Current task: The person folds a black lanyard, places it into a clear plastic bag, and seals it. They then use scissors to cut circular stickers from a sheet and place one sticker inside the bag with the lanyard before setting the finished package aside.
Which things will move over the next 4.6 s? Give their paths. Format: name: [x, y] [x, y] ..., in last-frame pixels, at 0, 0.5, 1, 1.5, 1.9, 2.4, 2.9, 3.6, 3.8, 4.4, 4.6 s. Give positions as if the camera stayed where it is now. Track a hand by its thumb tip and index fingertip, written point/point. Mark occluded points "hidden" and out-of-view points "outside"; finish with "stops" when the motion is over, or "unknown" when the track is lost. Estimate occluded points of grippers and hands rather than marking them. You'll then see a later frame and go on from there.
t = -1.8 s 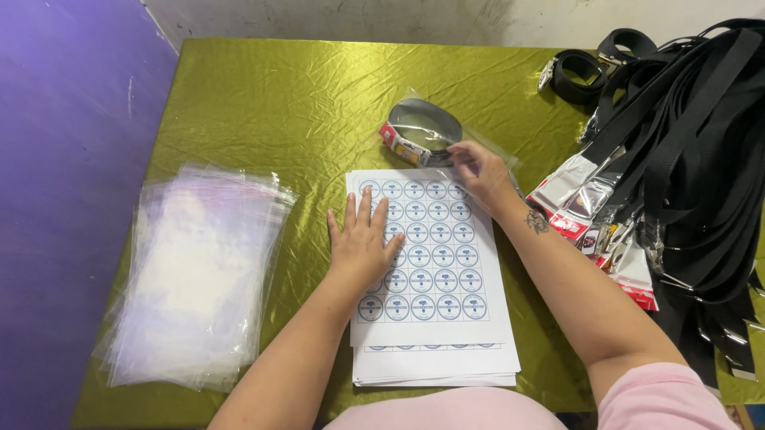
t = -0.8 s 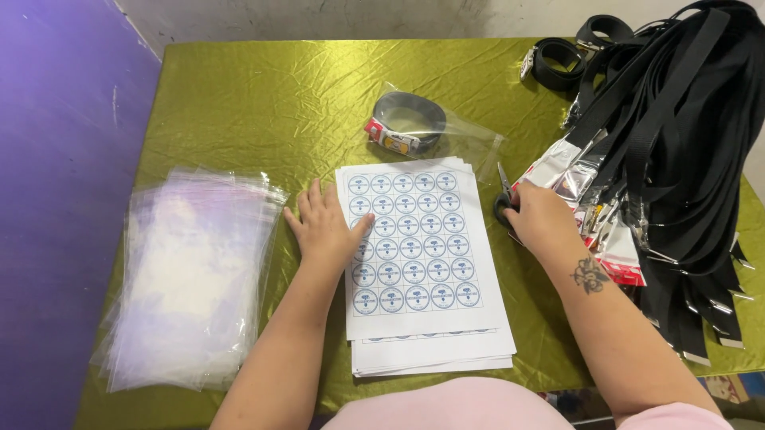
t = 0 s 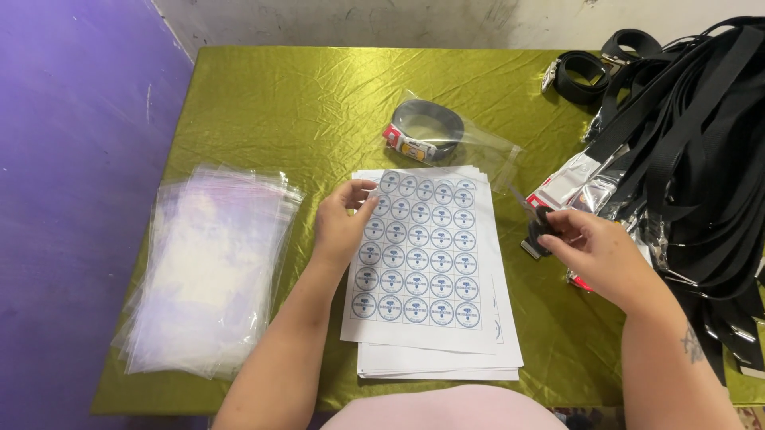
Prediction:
black-handled scissors: [537, 217] [494, 139] [594, 86] [552, 121] [555, 171] [468, 265] [463, 285] [462, 287] [460, 286] [457, 282] [456, 281]
sheet of round blue stickers: [418, 257] [431, 238] [425, 143] [431, 184] [369, 215] [346, 199] [313, 190] [355, 241] [356, 239] stops
left hand: [376, 200]/[376, 191] [413, 168]/[418, 151] [452, 262]/[450, 229] [427, 246]/[460, 243] [401, 241]/[422, 254] [387, 241]/[410, 236] [400, 264]/[383, 247] [389, 260]/[423, 256] [389, 255]/[413, 237] [391, 251]/[410, 230] [389, 250]/[407, 228]
right hand: [546, 241]/[544, 226] [470, 165]/[486, 138] [537, 106]/[548, 98] [509, 141]/[527, 133] [519, 180]/[524, 180] [460, 285]/[460, 281] [471, 308]/[441, 298] [462, 305]/[438, 297] [460, 306]/[438, 297] [459, 301]/[438, 295] [456, 301]/[440, 296]

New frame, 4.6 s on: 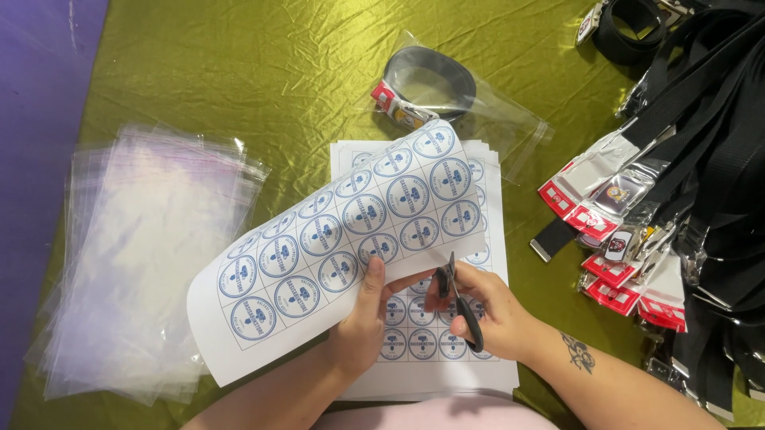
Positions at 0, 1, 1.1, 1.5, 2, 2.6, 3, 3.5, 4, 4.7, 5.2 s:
black-handled scissors: [458, 296] [451, 291] [451, 290] [455, 290] [458, 291] [460, 288] [461, 286] [463, 282] [463, 279] [467, 276] [491, 253]
sheet of round blue stickers: [337, 227] [329, 231] [329, 230] [336, 235] [343, 238] [351, 239] [353, 238] [357, 239] [357, 237] [363, 240] [376, 231]
left hand: [376, 257]/[401, 222] [373, 262]/[393, 225] [377, 262]/[390, 224] [389, 269]/[382, 241] [396, 273]/[378, 245] [403, 276]/[400, 260] [400, 278]/[361, 247] [406, 281]/[367, 246] [406, 280]/[366, 244] [409, 282]/[363, 249] [466, 332]/[456, 327]
right hand: [457, 324]/[435, 300] [436, 313]/[447, 314] [437, 314]/[449, 314] [442, 315]/[448, 311] [445, 315]/[447, 313] [448, 312]/[450, 313] [450, 308]/[457, 312] [451, 305]/[458, 306] [447, 300]/[468, 305] [447, 297]/[467, 301] [477, 272]/[507, 277]

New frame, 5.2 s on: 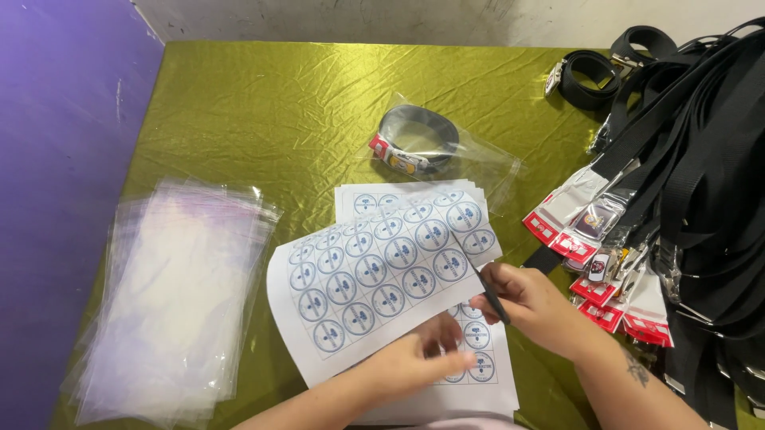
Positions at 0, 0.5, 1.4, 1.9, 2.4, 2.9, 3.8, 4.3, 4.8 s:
black-handled scissors: [484, 282] [485, 275] [512, 291] [515, 296] [515, 302] [515, 309] [512, 310] [509, 307] [506, 306]
left hand: [463, 357]/[455, 355] [379, 181]/[357, 141] [368, 204]/[353, 216] [364, 206]/[384, 203] [363, 201]/[361, 216] [370, 210]/[379, 215] [370, 214]/[385, 214] [369, 212]/[375, 219] [373, 217]/[377, 223]
right hand: [472, 301]/[501, 305] [480, 294]/[499, 303] [515, 308]/[527, 319] [509, 321]/[535, 316] [511, 331]/[537, 318] [510, 339]/[544, 317] [507, 339]/[536, 317] [506, 336]/[541, 317] [503, 336]/[529, 319]

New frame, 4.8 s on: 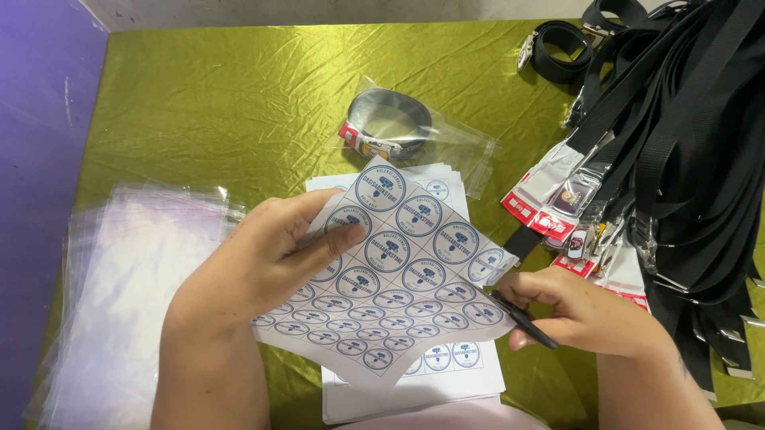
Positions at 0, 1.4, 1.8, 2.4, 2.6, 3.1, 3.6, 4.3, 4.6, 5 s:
sheet of round blue stickers: [381, 287] [384, 294] [382, 294] [383, 297] [384, 297] [386, 300] [393, 305] [399, 308] [400, 308] [404, 312]
left hand: [358, 234]/[363, 239] [375, 244]/[354, 258] [373, 245]/[353, 258] [382, 250]/[353, 262] [389, 271]/[383, 251] [398, 283]/[381, 255] [409, 290]/[388, 260] [416, 296]/[413, 244] [416, 295]/[413, 234] [424, 298]/[428, 234]
right hand: [504, 341]/[530, 320] [498, 341]/[524, 317] [494, 338]/[526, 318] [492, 339]/[518, 319] [491, 336]/[521, 318] [490, 334]/[524, 315] [493, 337]/[525, 314] [492, 341]/[517, 318] [485, 338]/[523, 318] [487, 338]/[511, 317]

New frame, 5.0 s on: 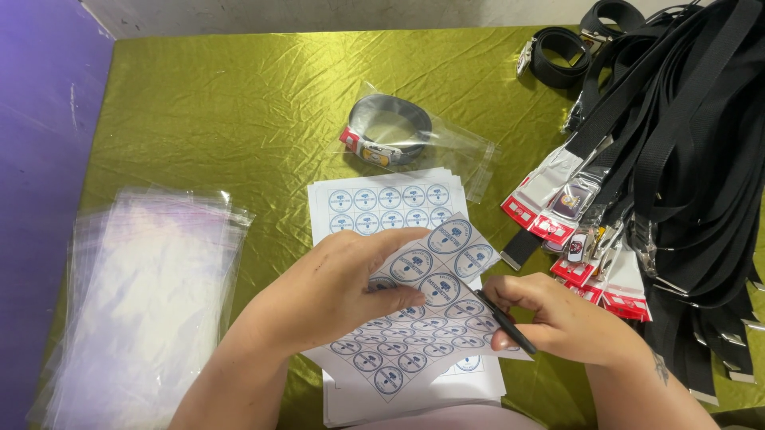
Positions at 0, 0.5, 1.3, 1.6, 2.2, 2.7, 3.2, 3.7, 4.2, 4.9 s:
sheet of round blue stickers: [403, 314] [403, 312] [409, 317] [408, 318] [409, 317] [409, 318] [413, 321] [410, 323] stops
left hand: [423, 300]/[427, 237] [424, 299]/[429, 235] [435, 305]/[446, 242] [436, 303]/[447, 241] [437, 275]/[387, 278] [441, 275]/[390, 280] [450, 280]/[398, 285] [452, 283]/[404, 287] [454, 287]/[406, 289] [454, 292]/[483, 266]

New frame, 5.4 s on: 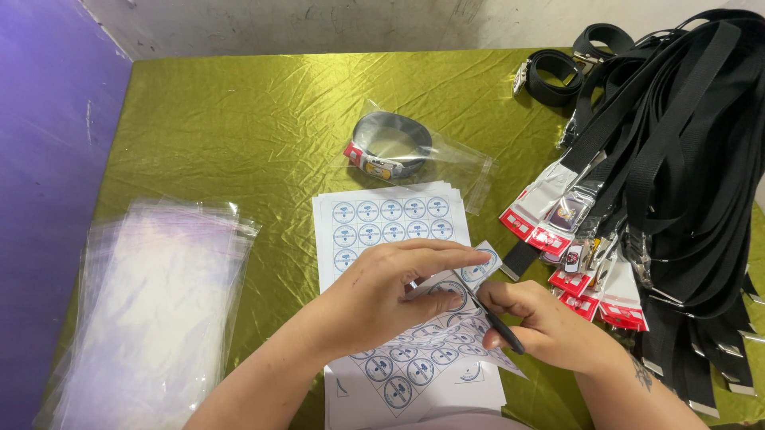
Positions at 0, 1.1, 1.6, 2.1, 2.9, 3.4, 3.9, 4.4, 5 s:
black-handled scissors: [486, 312] [505, 261] [546, 245] [496, 285] [482, 310] [479, 309] [480, 308] [503, 277] [593, 228]
sheet of round blue stickers: [415, 331] [409, 298] [404, 320] stops
strip of round blue stickers: hidden [422, 206] [442, 231] [400, 263] [408, 312] [406, 313] [407, 313] [411, 305] [460, 251]
left hand: [457, 300]/[485, 256] [424, 235]/[433, 188] [424, 231]/[418, 203] [437, 243]/[437, 241] [455, 273]/[444, 285] [456, 276]/[441, 290] [457, 274]/[447, 285] [460, 269]/[453, 277] [406, 274]/[418, 249]
right hand: [477, 339]/[504, 323] [488, 285]/[492, 279] [511, 263]/[516, 258] [486, 315]/[480, 304] [485, 342]/[464, 328] [479, 341]/[464, 325] [478, 335]/[456, 321] [485, 304]/[473, 292] [553, 235]/[550, 237]

